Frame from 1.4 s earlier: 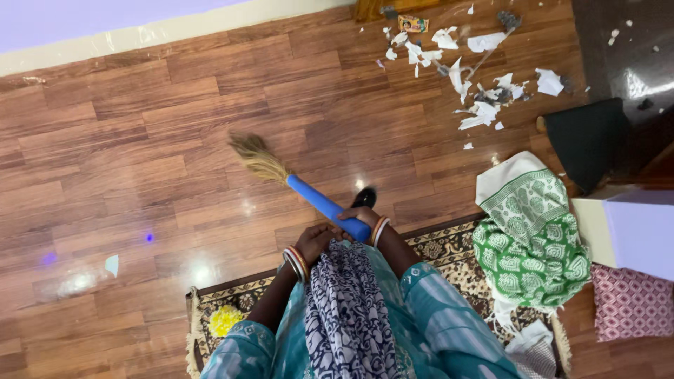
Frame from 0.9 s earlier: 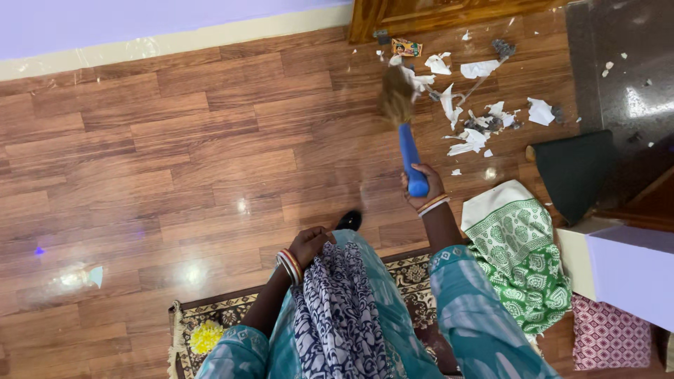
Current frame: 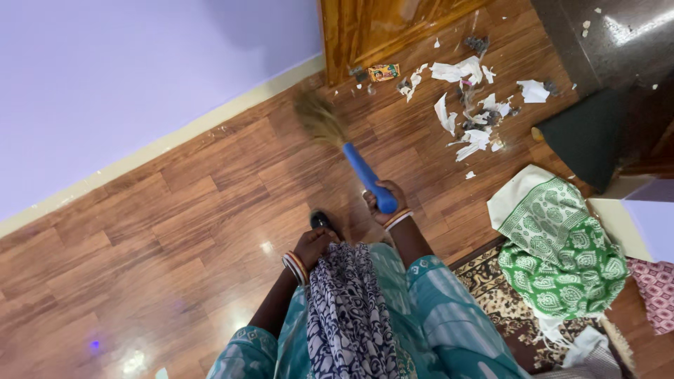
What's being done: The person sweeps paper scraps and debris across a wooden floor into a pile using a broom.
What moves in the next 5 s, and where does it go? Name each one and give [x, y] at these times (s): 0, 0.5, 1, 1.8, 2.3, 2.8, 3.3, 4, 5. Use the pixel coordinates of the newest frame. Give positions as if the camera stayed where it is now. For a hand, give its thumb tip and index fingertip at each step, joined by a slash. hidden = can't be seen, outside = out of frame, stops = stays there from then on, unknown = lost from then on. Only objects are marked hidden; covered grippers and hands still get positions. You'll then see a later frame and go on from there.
grass broom with blue handle: [351, 154] [378, 157] [450, 101] [504, 114] [466, 153] [530, 68] [461, 125] [355, 221] [407, 132]
pile of white paper scraps and debris: [471, 103] [471, 103] [502, 80] [531, 77] [547, 83] [546, 73] [537, 89] stops
left hand: [331, 236]/[336, 241] [344, 208]/[348, 217] [374, 181]/[374, 191] [410, 174]/[408, 184] [423, 168]/[421, 177] [400, 115]/[395, 123] [396, 131]/[386, 134] [341, 165]/[332, 166] [382, 122]/[372, 124]
right hand: [379, 181]/[369, 186] [409, 214]/[401, 212] [449, 146]/[445, 150] [485, 161]/[486, 162] [474, 209]/[468, 204] [488, 131]/[486, 127] [394, 166]/[396, 167] [299, 218]/[303, 228] [356, 143]/[359, 151]

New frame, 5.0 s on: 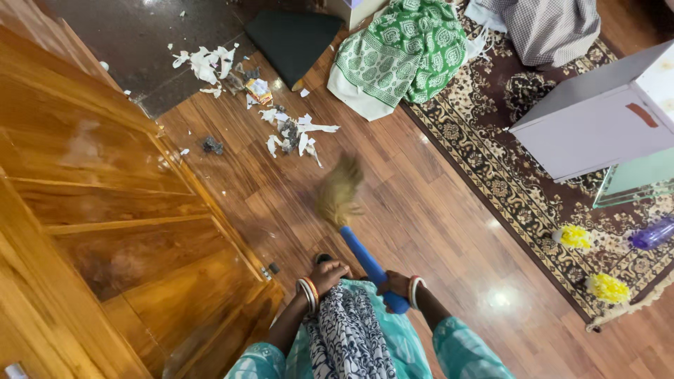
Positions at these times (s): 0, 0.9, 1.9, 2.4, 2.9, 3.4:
grass broom with blue handle: [350, 238] [437, 166] [349, 110] [329, 87] [316, 99] [312, 131]
pile of white paper scraps and debris: [263, 105] [263, 105] [244, 77] [224, 90] [240, 120] hidden
left hand: [348, 268]/[350, 276] [393, 214]/[395, 222] [394, 138]/[401, 142] [395, 126]/[400, 126] [394, 132]/[395, 131] [363, 150]/[361, 150]
right hand: [376, 293]/[378, 283] [463, 216]/[466, 212] [412, 134]/[407, 129] [392, 109]/[389, 111] [385, 121]/[377, 117] [373, 158]/[365, 149]

